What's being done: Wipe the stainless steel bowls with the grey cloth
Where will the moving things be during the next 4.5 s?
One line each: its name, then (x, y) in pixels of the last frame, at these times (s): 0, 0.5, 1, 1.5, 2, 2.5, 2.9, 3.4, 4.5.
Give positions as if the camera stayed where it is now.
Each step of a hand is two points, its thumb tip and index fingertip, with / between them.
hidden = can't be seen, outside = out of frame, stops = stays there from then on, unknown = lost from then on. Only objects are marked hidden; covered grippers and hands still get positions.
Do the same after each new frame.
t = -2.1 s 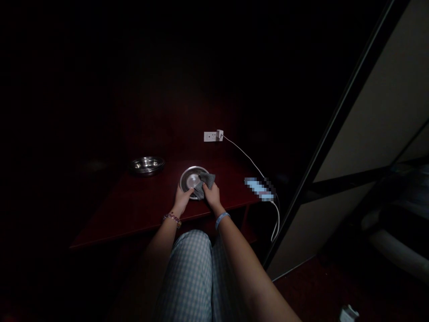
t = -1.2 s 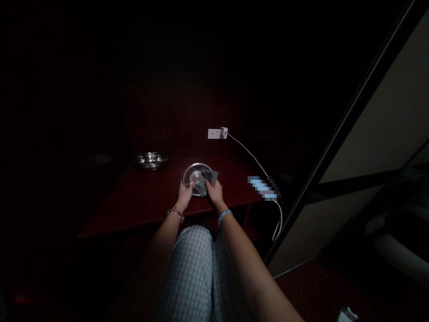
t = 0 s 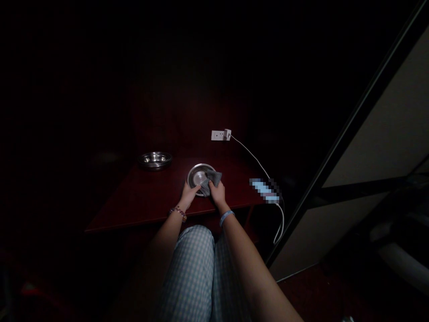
stainless steel bowl: (202, 180) (201, 181) (201, 180) (201, 180) (201, 180) (201, 180) (201, 180) (200, 179) (189, 166)
grey cloth: (211, 182) (210, 181) (210, 182) (211, 182) (211, 181) (211, 182) (211, 182) (210, 180) (195, 168)
left hand: (201, 184)/(194, 174) (199, 183)/(194, 175) (199, 184)/(194, 175) (200, 184)/(194, 175) (202, 184)/(195, 174) (200, 185)/(194, 174) (199, 185)/(193, 173) (199, 183)/(193, 175) (184, 164)/(185, 164)
right hand: (210, 180)/(210, 178) (210, 181)/(209, 178) (210, 181)/(209, 178) (210, 181)/(210, 178) (210, 181)/(209, 178) (210, 181)/(210, 178) (210, 181)/(210, 178) (209, 180)/(209, 178) (193, 167)/(192, 166)

